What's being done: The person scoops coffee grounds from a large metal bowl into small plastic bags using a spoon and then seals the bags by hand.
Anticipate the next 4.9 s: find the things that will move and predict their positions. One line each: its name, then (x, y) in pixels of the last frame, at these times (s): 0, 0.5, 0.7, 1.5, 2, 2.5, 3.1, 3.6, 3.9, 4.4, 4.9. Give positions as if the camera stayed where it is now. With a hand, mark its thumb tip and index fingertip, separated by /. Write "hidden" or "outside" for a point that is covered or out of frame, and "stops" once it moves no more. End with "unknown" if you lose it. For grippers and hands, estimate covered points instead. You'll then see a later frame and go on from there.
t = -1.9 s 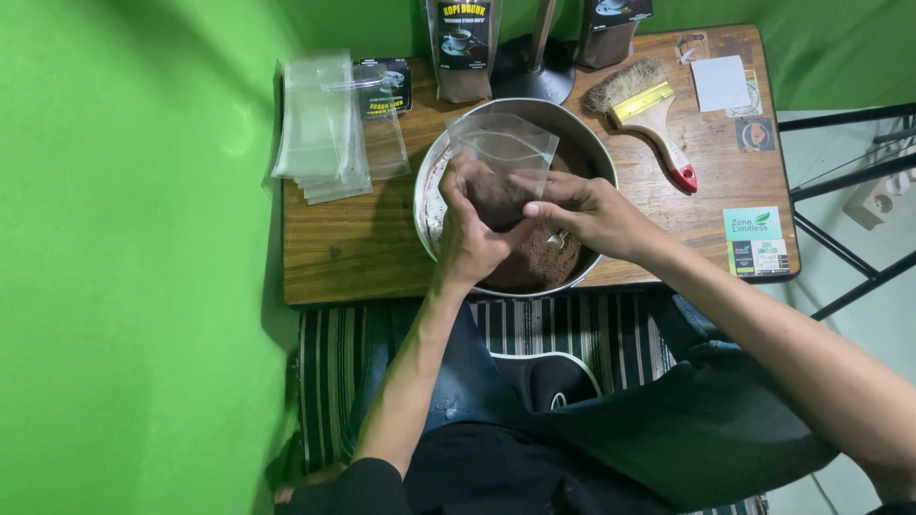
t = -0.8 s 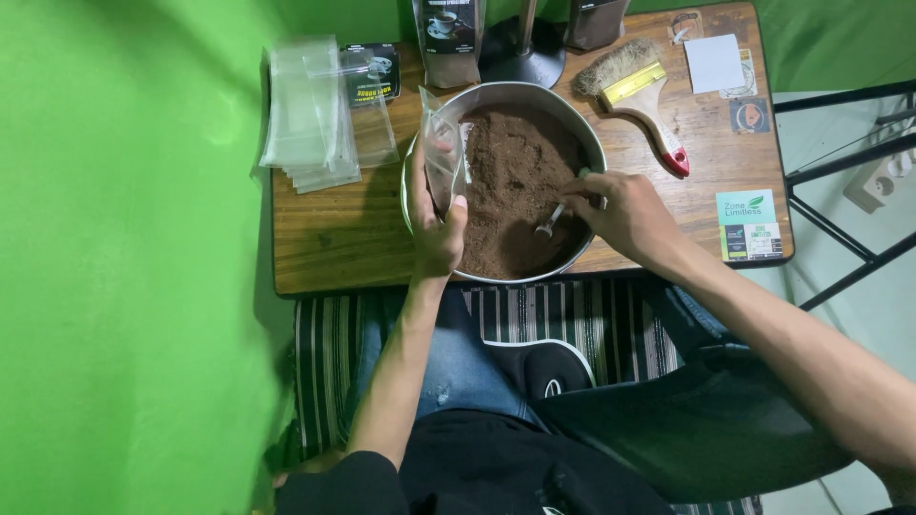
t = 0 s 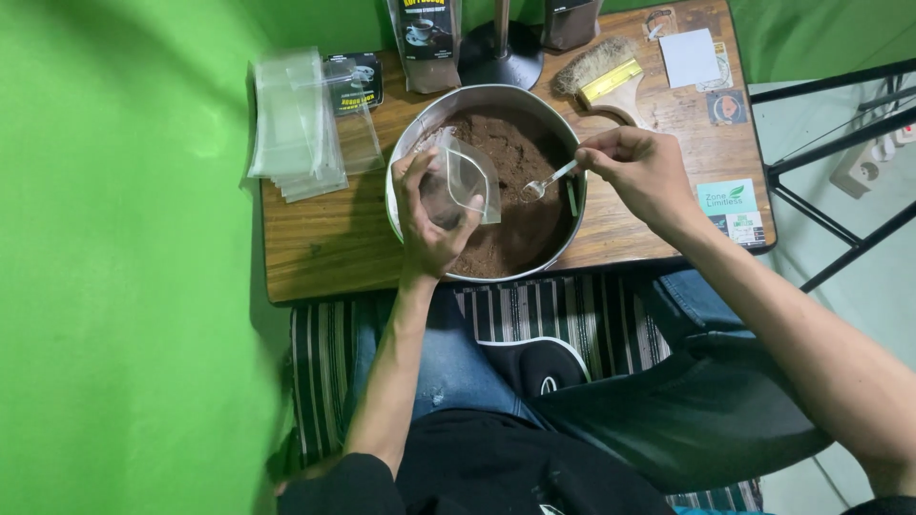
clear plastic zip bag: (458, 183) (480, 178) (484, 180) (442, 178) (450, 182) (462, 183) (441, 189) (459, 192) (466, 194) (422, 182) (410, 173)
small plastic spoon: (552, 177) (557, 132) (502, 167) (533, 213) (550, 157) (486, 155) (553, 200) (560, 154) (489, 180) (545, 164) (481, 192)
left hand: (479, 201)/(430, 150) (499, 203)/(451, 145) (498, 203)/(457, 144) (492, 211)/(413, 141) (484, 204)/(415, 146) (498, 207)/(427, 137) (465, 188)/(410, 145) (481, 197)/(438, 145) (497, 209)/(448, 145) (465, 198)/(391, 137) (448, 175)/(377, 130)
right hand: (576, 156)/(575, 148) (604, 108)/(606, 101) (532, 157)/(530, 153) (542, 211)/(541, 210) (576, 132)/(580, 122) (523, 153)/(523, 152) (558, 200)/(555, 194) (594, 130)/(596, 121) (517, 180)/(514, 181) (572, 152)/(571, 150) (503, 180)/(496, 178)

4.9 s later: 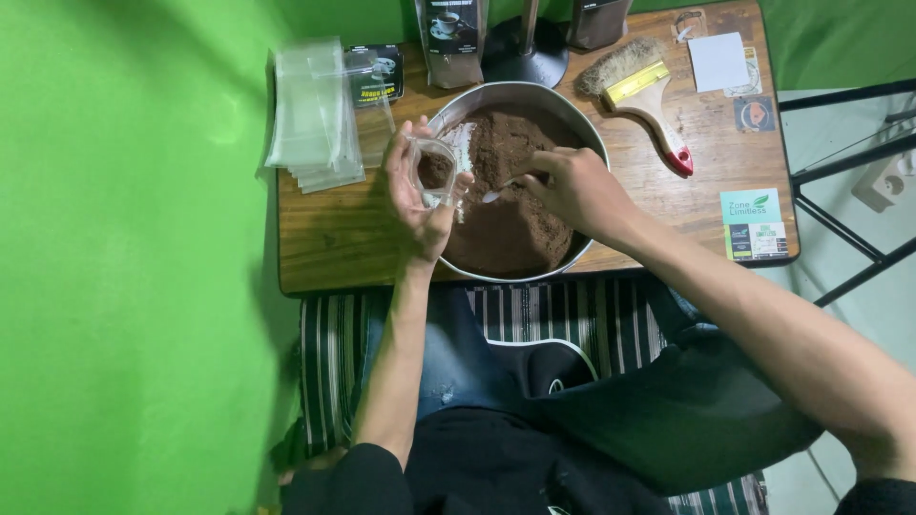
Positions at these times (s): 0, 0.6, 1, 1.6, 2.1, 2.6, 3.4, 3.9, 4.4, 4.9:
clear plastic zip bag: (434, 169) (421, 164) (422, 164) (424, 170) (426, 169) (434, 168) (438, 166) (453, 166) (480, 164) (490, 169)
small plastic spoon: (502, 190) (491, 196) (460, 203) (466, 218) (458, 208) (482, 221) (523, 244) (566, 200) (582, 191) (567, 141)
left hand: (472, 172)/(403, 124) (458, 173)/(390, 122) (461, 173)/(390, 124) (469, 186)/(390, 131) (470, 184)/(395, 131) (483, 182)/(405, 130) (487, 172)/(410, 131) (494, 171)/(420, 126) (512, 183)/(458, 124) (520, 191)/(477, 128)
right hand: (525, 180)/(519, 177) (499, 179)/(492, 179) (469, 191)/(463, 188) (488, 202)/(481, 204) (485, 199)/(478, 202) (545, 212)/(541, 215) (556, 239)/(556, 244) (595, 201)/(589, 190) (612, 185)/(603, 184) (621, 140)/(609, 140)

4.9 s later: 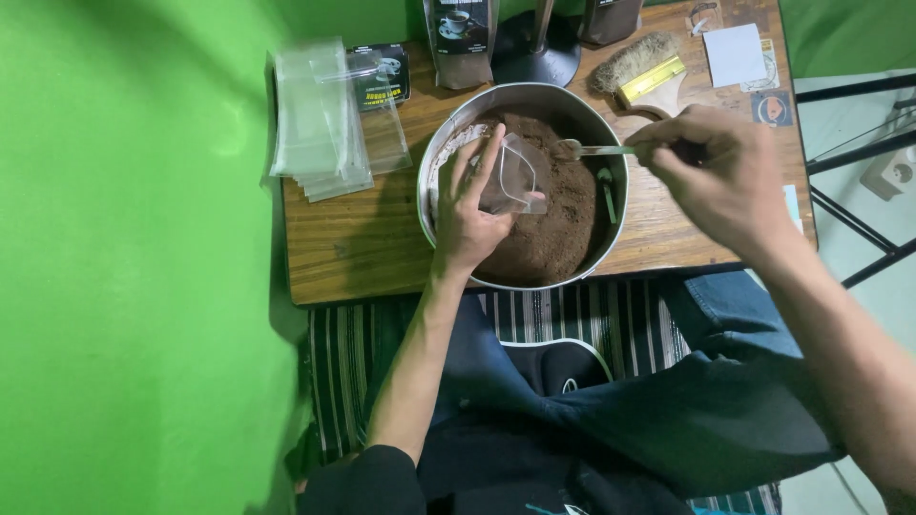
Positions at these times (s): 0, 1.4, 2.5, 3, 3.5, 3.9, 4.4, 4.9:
clear plastic zip bag: (510, 177) (496, 173) (461, 190) (480, 181) (502, 186) (467, 180) (555, 195) (549, 175)
small plastic spoon: (593, 150) (611, 183) (584, 223) (605, 179) (526, 173) (603, 201) hidden hidden
left hand: (539, 199)/(497, 137) (529, 185)/(472, 135) (479, 185)/(425, 122) (519, 196)/(460, 134) (542, 202)/(490, 136) (483, 177)/(446, 119) (574, 196)/(593, 107) (554, 227)/(500, 129)
right hand: (650, 149)/(637, 148) (651, 178)/(641, 173) (596, 223)/(583, 221) (641, 178)/(631, 171) (551, 198)/(543, 175) (623, 197)/(613, 193) (554, 257)/(547, 231) (555, 224)/(551, 194)

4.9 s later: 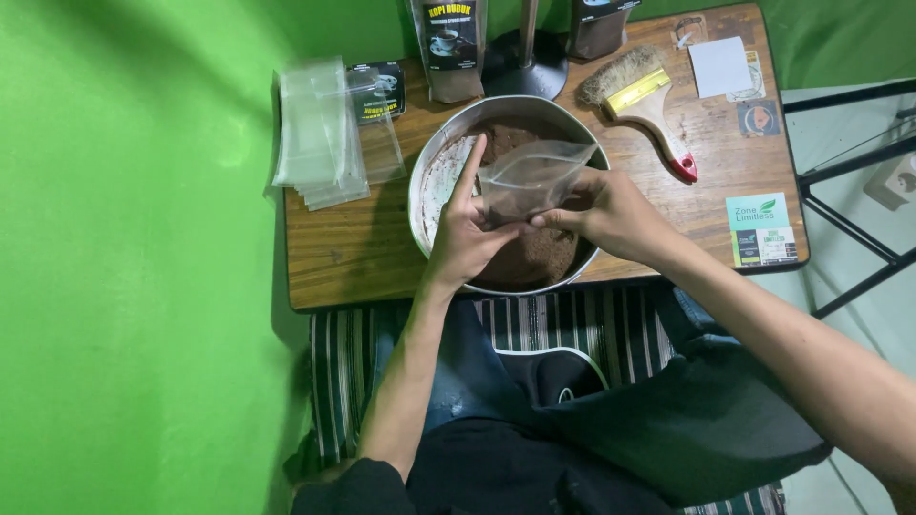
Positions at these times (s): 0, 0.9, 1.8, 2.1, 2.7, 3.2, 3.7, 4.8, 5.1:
clear plastic zip bag: (527, 183) (517, 160) (498, 160) (504, 156) (502, 158) (511, 165) stops
left hand: (534, 233)/(479, 140) (527, 214)/(512, 161) (521, 218)/(519, 213) (520, 216)/(513, 202) (513, 221)/(504, 206) (517, 220)/(512, 196) (520, 214)/(517, 191) (503, 203)/(493, 166) (503, 207)/(500, 186)
right hand: (533, 230)/(530, 201) (514, 233)/(517, 207) (513, 222)/(523, 207) (517, 223)/(522, 200) (515, 223)/(518, 202) (523, 217)/(519, 195) (516, 212)/(516, 194) (515, 203)/(509, 175) (511, 205)/(510, 191)

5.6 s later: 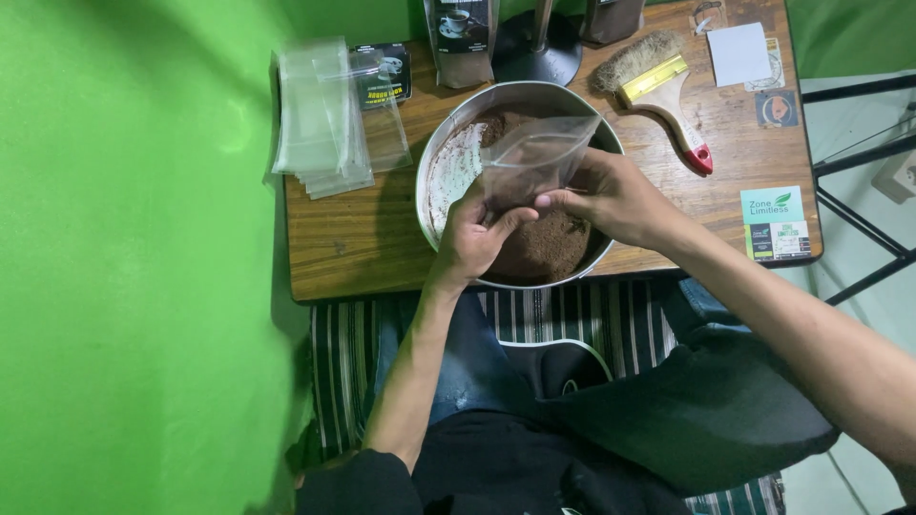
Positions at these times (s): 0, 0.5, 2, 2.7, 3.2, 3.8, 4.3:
clear plastic zip bag: (530, 166) (537, 186) (528, 163) (508, 151) (509, 160) (498, 154) (525, 179)
left hand: (535, 212)/(530, 176) (524, 206)/(503, 153) (525, 212)/(519, 182) (530, 209)/(518, 184) (523, 214)/(522, 198) (522, 210)/(517, 199) (534, 218)/(527, 213)
right hand: (540, 204)/(532, 177) (557, 207)/(560, 95) (535, 210)/(536, 178) (528, 207)/(535, 183) (518, 212)/(526, 193) (527, 217)/(532, 199) (532, 224)/(538, 197)

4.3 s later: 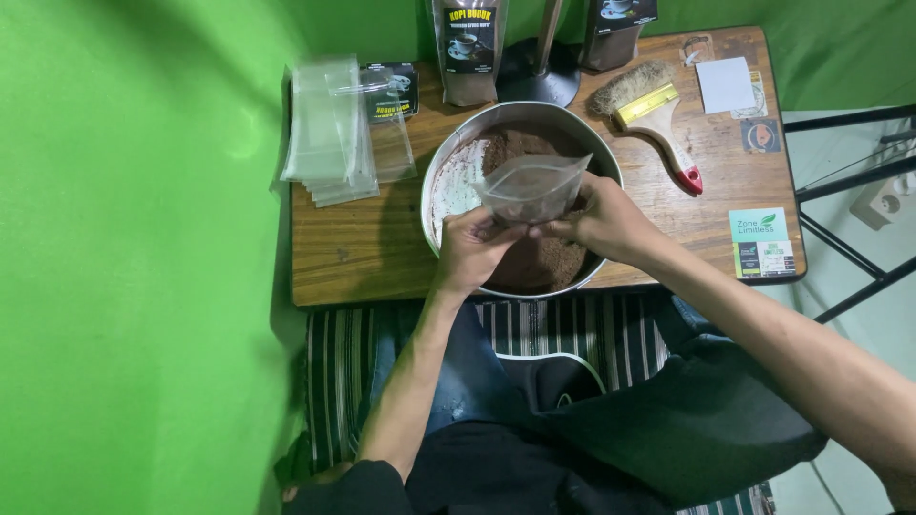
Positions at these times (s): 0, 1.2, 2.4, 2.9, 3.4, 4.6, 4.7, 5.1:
clear plastic zip bag: (528, 190) (523, 181) (522, 176) (522, 174) (521, 186) (447, 182) (449, 185) (466, 189)
left hand: (536, 228)/(530, 222) (525, 223)/(522, 206) (515, 217)/(515, 196) (509, 210)/(515, 191) (544, 236)/(501, 168) (499, 193)/(444, 152) (509, 202)/(436, 151) (533, 224)/(452, 150)
right hand: (534, 234)/(540, 208) (533, 220)/(533, 201) (531, 218)/(530, 197) (528, 216)/(525, 196) (523, 218)/(523, 203) (602, 228)/(596, 216) (603, 227)/(598, 220) (618, 213)/(609, 207)

